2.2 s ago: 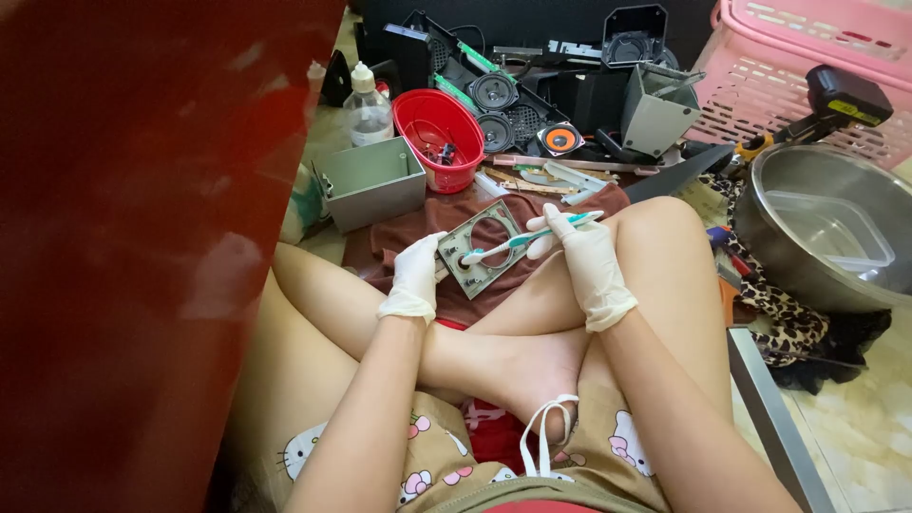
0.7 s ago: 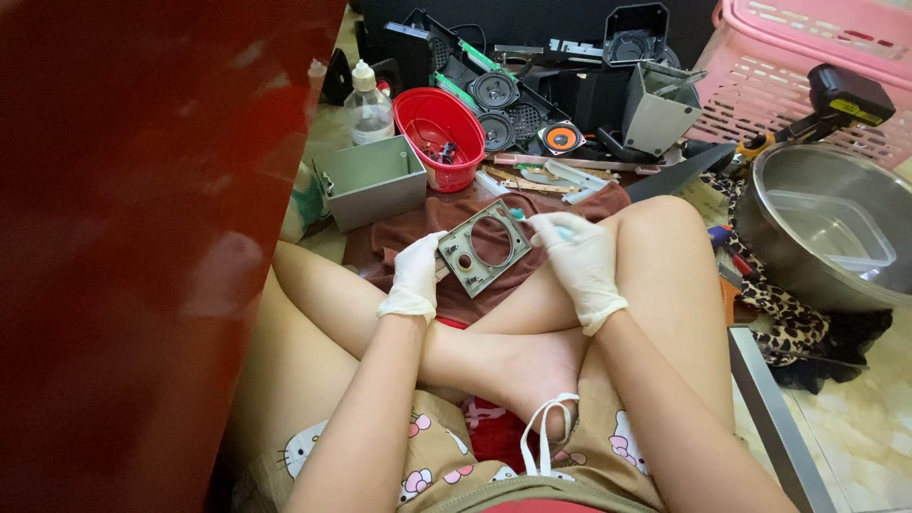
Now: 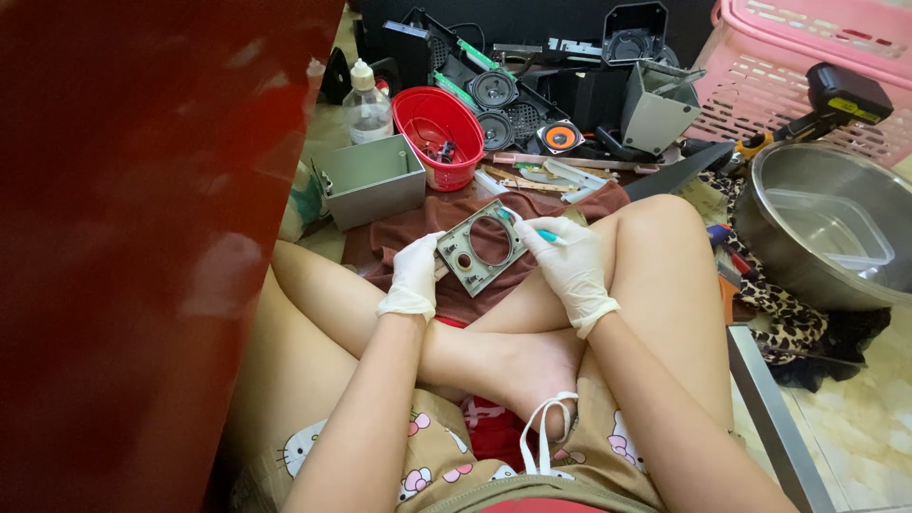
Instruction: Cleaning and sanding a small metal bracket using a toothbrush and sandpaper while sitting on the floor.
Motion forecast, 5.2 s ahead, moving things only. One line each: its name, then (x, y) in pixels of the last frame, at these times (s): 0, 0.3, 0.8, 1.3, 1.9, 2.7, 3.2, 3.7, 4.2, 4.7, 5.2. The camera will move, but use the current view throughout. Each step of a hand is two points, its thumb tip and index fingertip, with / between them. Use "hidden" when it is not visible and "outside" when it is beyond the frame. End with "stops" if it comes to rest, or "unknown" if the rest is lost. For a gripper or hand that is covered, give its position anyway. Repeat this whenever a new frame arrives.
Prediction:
right hand: (512, 233)/(519, 228) (514, 227)/(518, 226) (529, 221)/(525, 221) (540, 218)/(531, 221) (536, 213)/(528, 214) (543, 208)/(532, 212) (544, 211)/(529, 212) (537, 217)/(522, 216) (531, 218)/(518, 217) (530, 221)/(521, 218) (525, 224)/(521, 217)

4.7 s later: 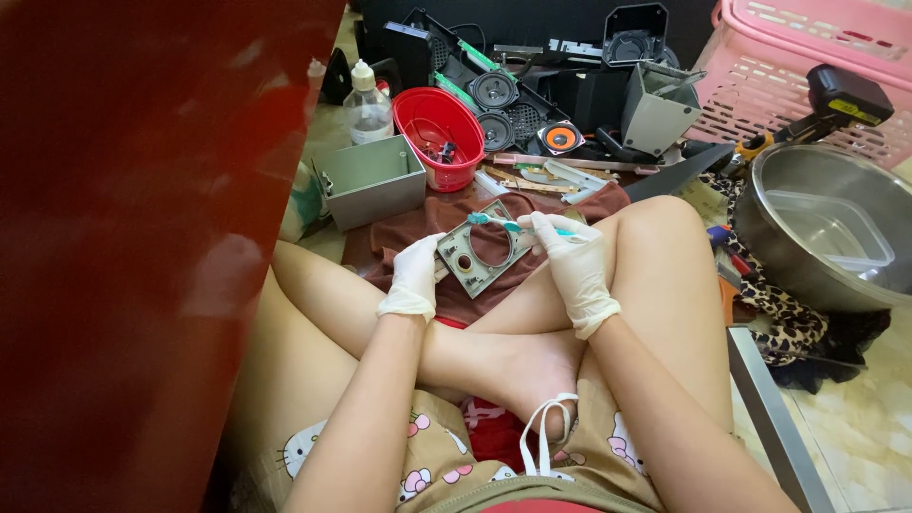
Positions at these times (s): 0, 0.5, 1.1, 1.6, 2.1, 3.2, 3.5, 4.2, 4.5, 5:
gray rectangular bracket with round holes: (483, 249) (483, 248) (471, 225) (465, 224) (466, 224) (465, 224) (461, 224) (468, 226) (468, 226) (476, 229)
teal and white toothbrush: (523, 227) (523, 226) (546, 212) (548, 213) (557, 205) stops
left hand: (442, 234)/(441, 233) (442, 234)/(441, 234) (433, 250)/(436, 241) (421, 245)/(427, 241) (435, 258)/(431, 246) (416, 240)/(423, 238) (431, 257)/(425, 257) (428, 235)/(435, 234) (424, 235)/(435, 232) (431, 231)/(437, 226)
right hand: (530, 222)/(521, 219) (525, 225)/(521, 218) (565, 203)/(550, 202) (571, 205)/(555, 205) (577, 197)/(559, 197) (581, 197)/(559, 200) stops

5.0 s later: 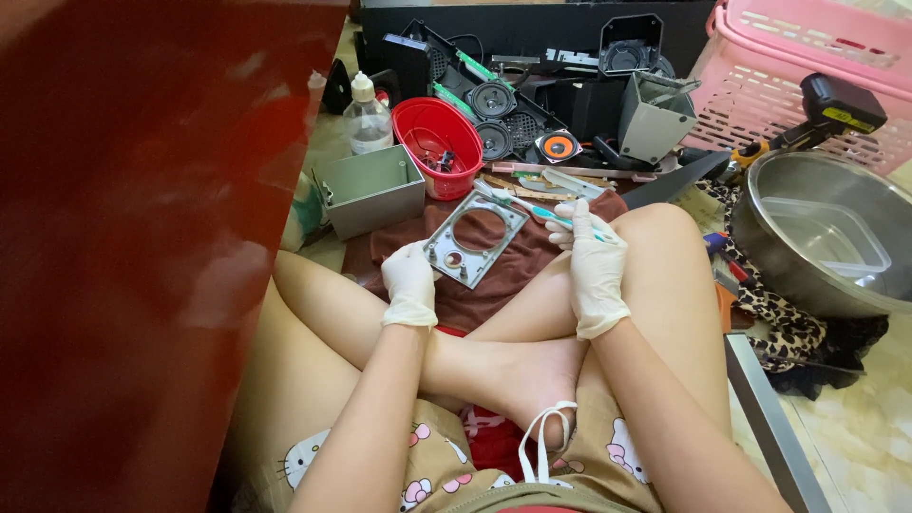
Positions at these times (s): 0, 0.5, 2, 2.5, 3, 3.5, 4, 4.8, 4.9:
gray rectangular bracket with round holes: (475, 238) (469, 232) (480, 240) (476, 237) (484, 241) (491, 242) (482, 238) (487, 249) (488, 258)
teal and white toothbrush: (550, 215) (551, 217) (552, 217) (556, 217) (559, 218) (560, 217) (558, 217) (555, 186) (572, 191)
left hand: (430, 240)/(436, 235) (425, 242)/(432, 235) (433, 245)/(437, 238) (423, 245)/(433, 238) (436, 239)/(438, 232) (437, 239)/(440, 234) (427, 247)/(438, 238) (430, 247)/(442, 240) (433, 253)/(446, 251)
right hand: (582, 204)/(559, 210) (584, 204)/(559, 210) (586, 204)/(559, 211) (590, 207)/(564, 212) (596, 206)/(572, 213) (596, 204)/(571, 211) (588, 204)/(570, 211) (600, 163)/(572, 178) (605, 152)/(584, 175)

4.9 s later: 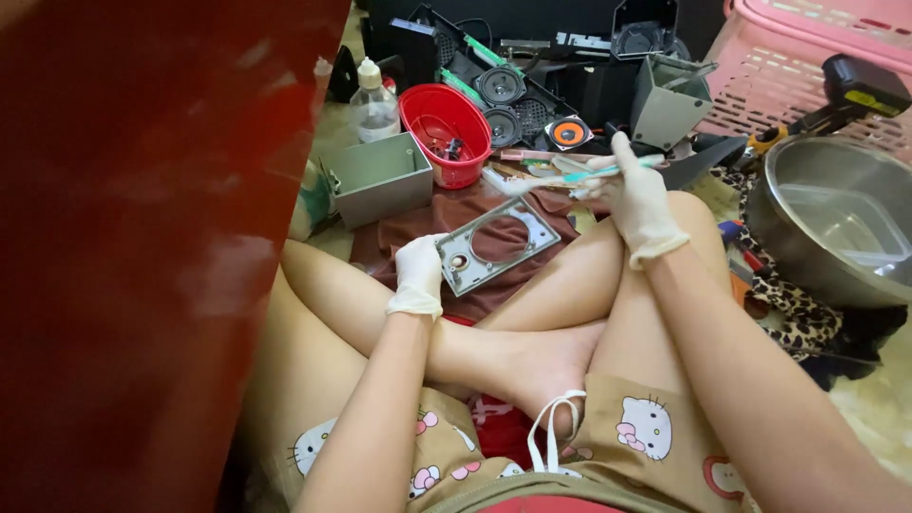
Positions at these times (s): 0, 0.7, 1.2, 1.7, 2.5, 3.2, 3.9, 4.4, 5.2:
teal and white toothbrush: (584, 175) (579, 190) (585, 188) (588, 188) (587, 187) (582, 183) (584, 194) (579, 199) (573, 202)
left hand: (440, 240)/(453, 238) (441, 242)/(445, 252) (419, 239)/(440, 231) (427, 236)/(440, 249) (427, 234)/(439, 244) (427, 240)/(436, 251) (426, 237)/(439, 248) (421, 237)/(442, 233) (429, 241)/(438, 251)
right hand: (620, 135)/(596, 159) (610, 144)/(587, 176) (620, 139)/(593, 172) (619, 142)/(595, 171) (622, 140)/(597, 173) (618, 138)/(591, 172) (617, 140)/(591, 178) (603, 141)/(585, 180) (595, 144)/(578, 185)

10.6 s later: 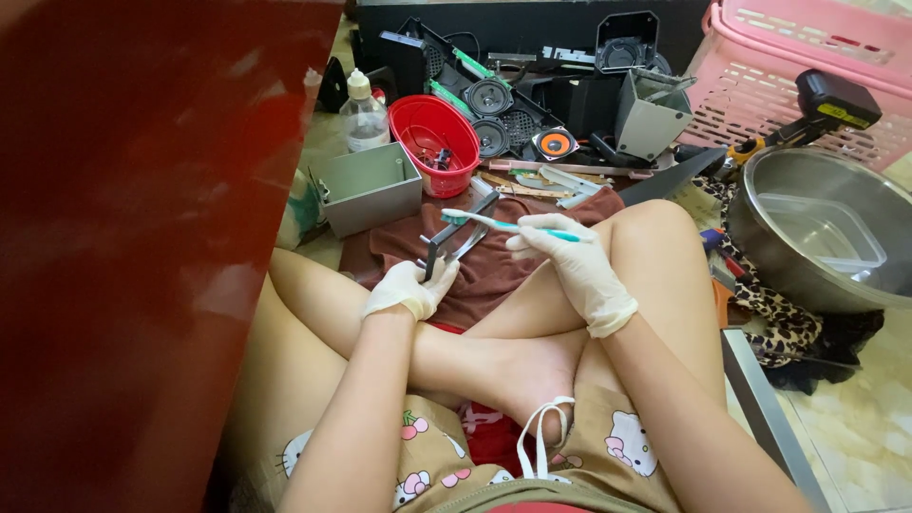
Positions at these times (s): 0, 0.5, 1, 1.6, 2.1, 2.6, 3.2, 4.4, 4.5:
gray rectangular bracket with round holes: (459, 237) (464, 237) (458, 238) (459, 236) (459, 238) (461, 239) (469, 262) (467, 233) (467, 233)
teal and white toothbrush: (513, 227) (532, 221) (514, 229) (525, 221) (529, 223) (523, 224) (508, 234) (519, 219) (513, 226)
left hand: (423, 270)/(430, 261) (450, 272)/(430, 283) (447, 274)/(430, 283) (445, 274)/(429, 282) (445, 274)/(428, 282) (446, 271)/(434, 279) (431, 259)/(420, 244) (455, 241)/(430, 240) (454, 242)/(433, 251)
right hand: (523, 228)/(523, 213) (548, 220)/(536, 212) (534, 224)/(522, 216) (551, 218)/(537, 209) (547, 219)/(536, 212) (536, 223)/(527, 214) (505, 238)/(506, 223) (528, 224)/(523, 210) (519, 229)/(519, 213)

